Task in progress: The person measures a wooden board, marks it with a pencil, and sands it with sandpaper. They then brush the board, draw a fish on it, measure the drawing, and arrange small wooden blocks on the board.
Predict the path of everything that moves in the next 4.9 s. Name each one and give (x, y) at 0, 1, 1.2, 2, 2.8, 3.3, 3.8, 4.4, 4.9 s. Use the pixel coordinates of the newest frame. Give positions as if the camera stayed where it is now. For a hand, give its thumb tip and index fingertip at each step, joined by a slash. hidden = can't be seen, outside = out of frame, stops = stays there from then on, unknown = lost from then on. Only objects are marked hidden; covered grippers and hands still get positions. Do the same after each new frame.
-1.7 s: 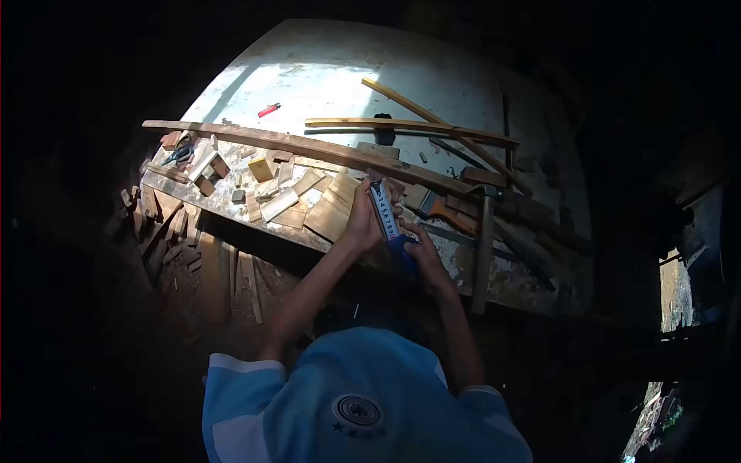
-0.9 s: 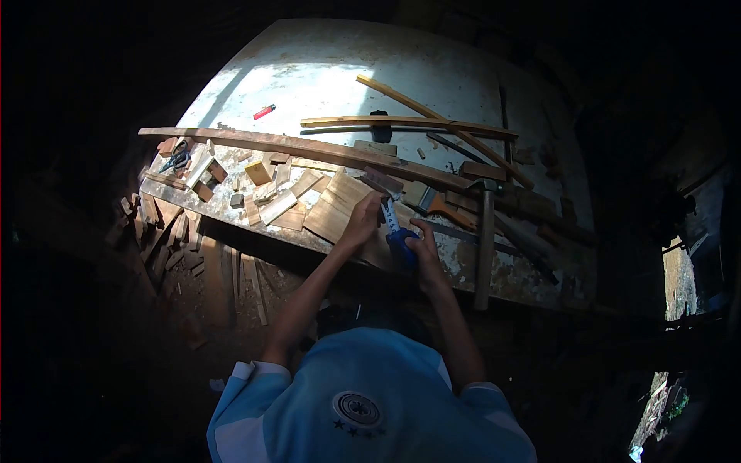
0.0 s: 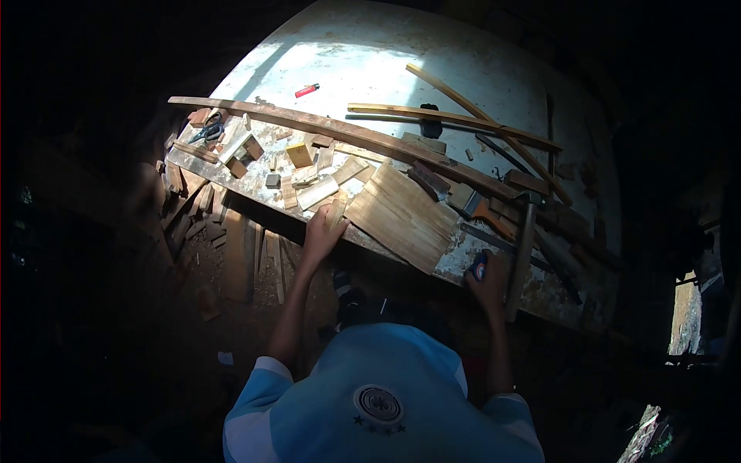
orange-handled paintbrush: (478, 207) (478, 207) (478, 207) (478, 207) (480, 214) (487, 215) (478, 219) (478, 232) (478, 229)
small pale wooden block: (317, 192) (358, 167) (356, 159) (422, 223) (408, 225) stops
small tan wooden block: (336, 212) hidden hidden hidden (400, 181) (430, 192) (419, 191) (406, 191) (417, 201)
small brown wooden block: hidden hidden hidden (447, 183) (447, 183) (447, 183) (441, 181) (433, 178) (415, 190)
left hand: (345, 221)/(336, 208) (357, 178)/(353, 158) (357, 171)/(353, 152) (418, 236)/(428, 209) (411, 173)/(418, 172) (425, 204)/(433, 181) (450, 194)/(458, 185) (418, 183)/(436, 166) (401, 204)/(411, 182)
right hand: (470, 274)/(486, 251) (466, 272)/(490, 252) (451, 229)/(475, 207) (500, 220)/(504, 209) (499, 227)/(502, 204) (454, 218)/(472, 196) (473, 249)/(493, 231) stops

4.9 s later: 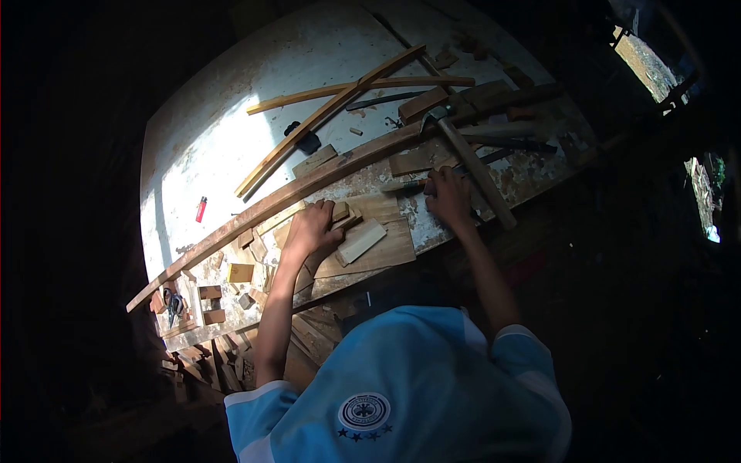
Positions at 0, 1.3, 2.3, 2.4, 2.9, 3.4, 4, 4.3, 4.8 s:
orange-handled paintbrush: (417, 185) (417, 183) (417, 183) (417, 183) (411, 169) (440, 178) (492, 204) (463, 229) (434, 238)
small pale wooden block: (361, 242) (343, 241) (281, 224) stops
small tan wooden block: (347, 219) (333, 247) (292, 229) (291, 228) (289, 234) stops
small brown wooden block: (338, 212) (323, 248) hidden hidden hidden hidden hidden hidden hidden
left hand: (340, 233)/(329, 210) (352, 249)/(342, 228) (289, 238)/(280, 201) (289, 240)/(277, 201) (290, 239)/(275, 203) (302, 282)/(285, 258) (294, 231)/(275, 197) (353, 252)/(315, 255) (327, 226)/(332, 225)
right hand: (432, 199)/(432, 177) (356, 247)/(355, 228) (376, 273)/(360, 260) (384, 251)/(377, 242) (417, 178)/(410, 159) (440, 177)/(446, 146) (494, 196)/(483, 195) (457, 234)/(449, 214) (414, 248)/(408, 230)

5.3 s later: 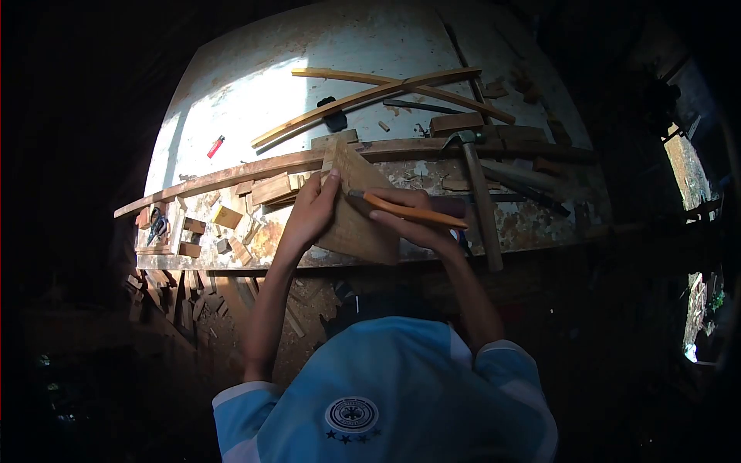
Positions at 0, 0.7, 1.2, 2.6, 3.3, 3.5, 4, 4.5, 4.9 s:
wide wooden board: (357, 206) (348, 229) (348, 239) (359, 212) stops
orange-handled paintbrush: (388, 206) (396, 218) (524, 201) stops
reddish-brown sandpaper: (447, 207) (447, 207) (447, 207) (364, 203) (388, 184) (394, 180) (372, 200) (362, 217) (386, 187)
left hand: (337, 174)/(338, 178) (299, 215)/(308, 215) (301, 237)/(299, 239) (327, 203)/(332, 191) stops
right hand: (375, 217)/(369, 192) (383, 233)/(381, 221) (520, 191)/(528, 192) (362, 229)/(352, 209) (365, 224)/(362, 202) (377, 202)/(376, 181) (365, 228)/(356, 211) (361, 249)/(348, 231) (373, 215)/(366, 195)

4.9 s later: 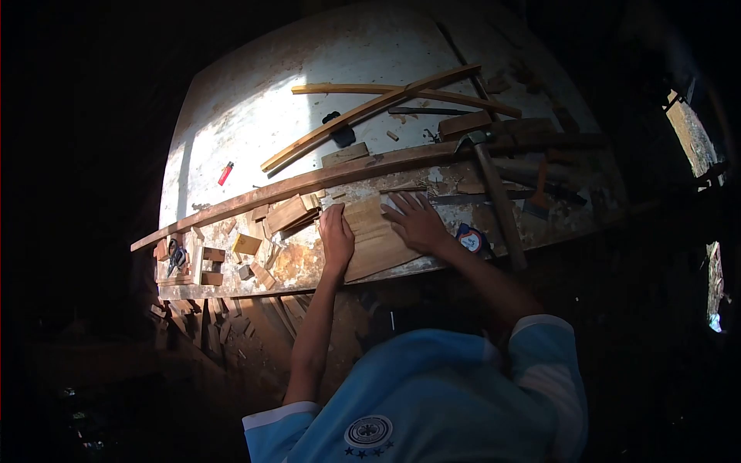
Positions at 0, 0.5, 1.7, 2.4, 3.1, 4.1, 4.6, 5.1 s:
wide wooden board: (381, 236) (381, 236) (381, 236) (381, 236) (381, 236) (369, 225) (361, 226) (371, 224)
reddish-brown sandpaper: (403, 199) (382, 225) (346, 200) (375, 231) (360, 208) (364, 202) (392, 189) (368, 209)
left hand: (343, 219)/(343, 207) (387, 224)/(390, 222) (365, 209)/(362, 187) (390, 252)/(395, 230) (378, 225)/(379, 205) (385, 215)/(378, 192) (404, 211)/(398, 181) (373, 222)/(375, 202)
right hand: (393, 228)/(384, 208) (378, 261)/(373, 247) (394, 215)/(390, 193) (396, 215)/(390, 194) (402, 214)/(399, 189) (413, 223)/(428, 203) (408, 185)/(409, 165) (388, 180)/(385, 152)

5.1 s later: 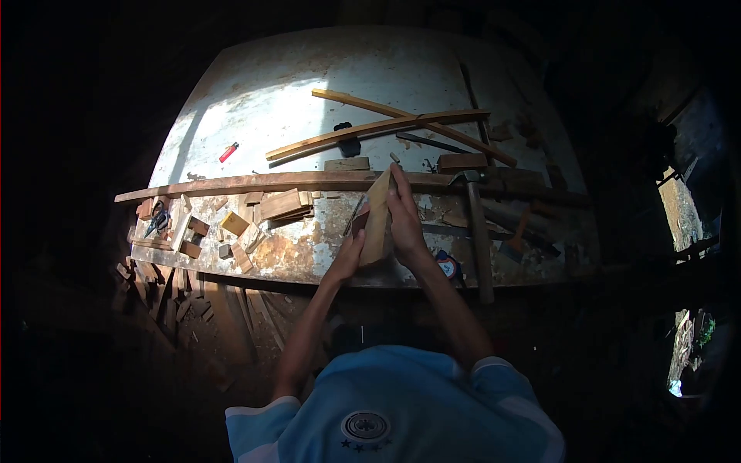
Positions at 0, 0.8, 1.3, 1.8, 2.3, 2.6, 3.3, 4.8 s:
reddish-brown sandpaper: (360, 218) (378, 198) (355, 205) (363, 228) (362, 230) (363, 229) (371, 206) (362, 190)
left hand: (364, 229)/(369, 212) (385, 212)/(389, 192) (365, 216)/(372, 205) (357, 248)/(363, 228) (358, 256)/(365, 230) (358, 254)/(364, 231) (365, 228)/(370, 212) (354, 205)/(365, 191)
right hand: (390, 193)/(391, 168) (403, 218)/(412, 172) (395, 221)/(402, 177) (386, 209)/(385, 173) (382, 207)/(379, 176) (382, 199)/(380, 174) (389, 192)/(389, 167) (372, 226)/(390, 164)

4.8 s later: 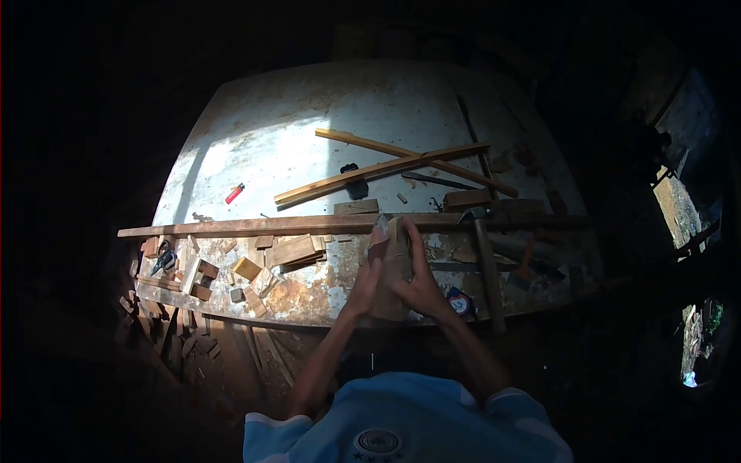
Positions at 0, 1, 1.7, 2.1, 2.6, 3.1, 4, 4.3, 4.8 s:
wide wooden board: (394, 264) (372, 278) (377, 267) (371, 259) (372, 255) (375, 251) (370, 251) (359, 256) (354, 256)
reddish-brown sandpaper: (379, 237) (361, 244) (371, 220) (357, 223) (354, 251) (363, 257) (361, 245) (397, 214) (412, 233)
left hand: (373, 253)/(381, 237) (354, 260)/(364, 234) (359, 240)/(372, 224) (356, 238)/(370, 228) (352, 257)/(361, 247) (364, 270)/(367, 249) (372, 269)/(323, 225) (356, 268)/(348, 237) (346, 269)/(331, 233)
right hand: (394, 274)/(407, 212) (377, 293)/(385, 227) (369, 282)/(394, 215) (364, 277)/(385, 212) (357, 258)/(388, 201) (371, 238)/(390, 203) (387, 229)/(376, 224) (424, 189)/(425, 176) (418, 215)/(417, 187)

